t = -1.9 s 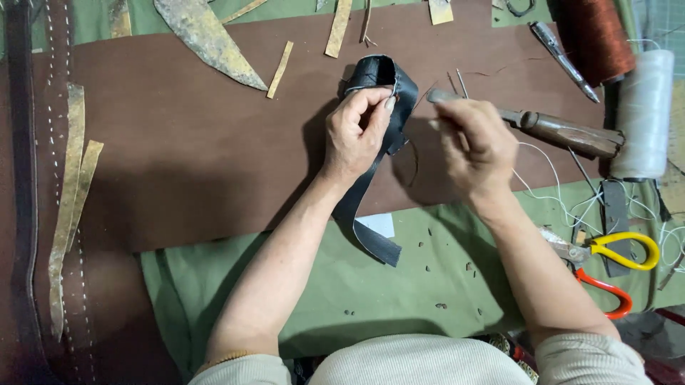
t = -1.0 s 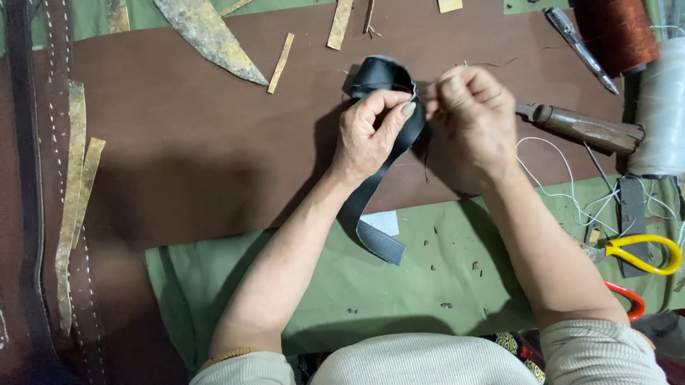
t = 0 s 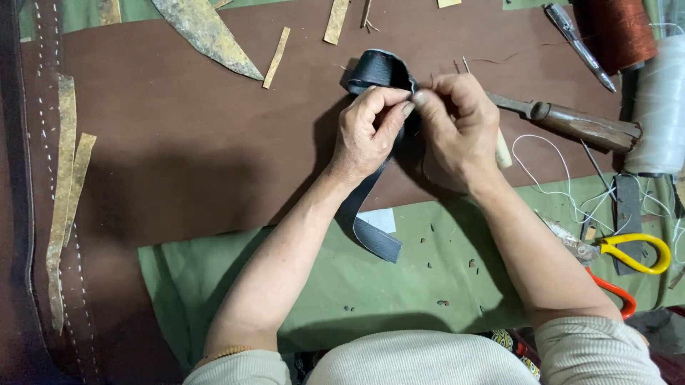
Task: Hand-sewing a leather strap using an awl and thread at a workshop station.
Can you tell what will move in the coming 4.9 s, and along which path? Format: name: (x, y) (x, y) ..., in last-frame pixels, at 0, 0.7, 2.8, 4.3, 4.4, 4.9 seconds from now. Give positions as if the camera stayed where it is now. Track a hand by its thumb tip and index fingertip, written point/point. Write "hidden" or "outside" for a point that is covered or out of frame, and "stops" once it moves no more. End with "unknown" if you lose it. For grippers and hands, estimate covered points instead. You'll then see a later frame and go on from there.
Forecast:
black leather strap: (407, 115) (411, 121) (394, 123) (394, 145) (397, 143) (433, 122)
needle with brown thread: (420, 90) (431, 94) (483, 180) (520, 204) stops
left hand: (406, 105)/(406, 96) (406, 105)/(406, 98) (390, 97)/(398, 69) (363, 121)/(392, 113) (369, 109)/(395, 95) (406, 122)/(418, 120)
right hand: (416, 98)/(427, 93) (438, 98)/(441, 72) outside/(681, 81) (513, 133)/(508, 129) (503, 139)/(496, 136) (499, 91)/(521, 108)

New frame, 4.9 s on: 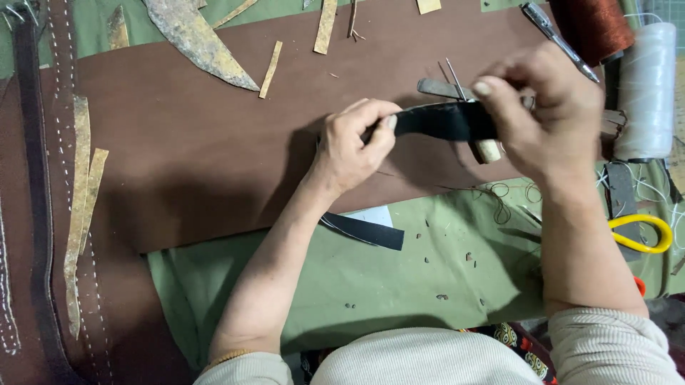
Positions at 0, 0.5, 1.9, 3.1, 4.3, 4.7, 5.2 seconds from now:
black leather strap: (412, 121) (399, 104) (417, 134) (424, 125) (407, 134) (414, 143) (418, 131)
left hand: (388, 123)/(398, 120) (374, 113)/(382, 113) (407, 130)/(410, 130) (397, 136)/(400, 138) (394, 137)/(396, 139) (399, 143)/(404, 146) (389, 133)/(394, 137)
right hand: (471, 88)/(493, 104) (455, 95)/(463, 69) (428, 104)/(432, 108) (524, 53)/(529, 62) (412, 146)/(399, 112) (431, 138)/(416, 132) (476, 110)/(470, 100)

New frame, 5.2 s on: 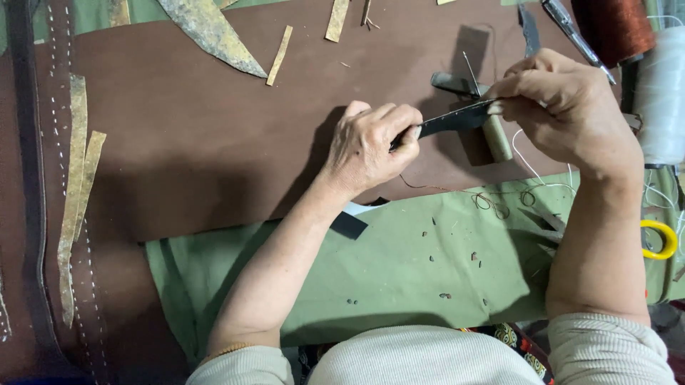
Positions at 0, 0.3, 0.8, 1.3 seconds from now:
right hand: (498, 104)/(493, 93) (513, 93)/(511, 87) (476, 122)/(452, 96) (448, 127)/(435, 121)

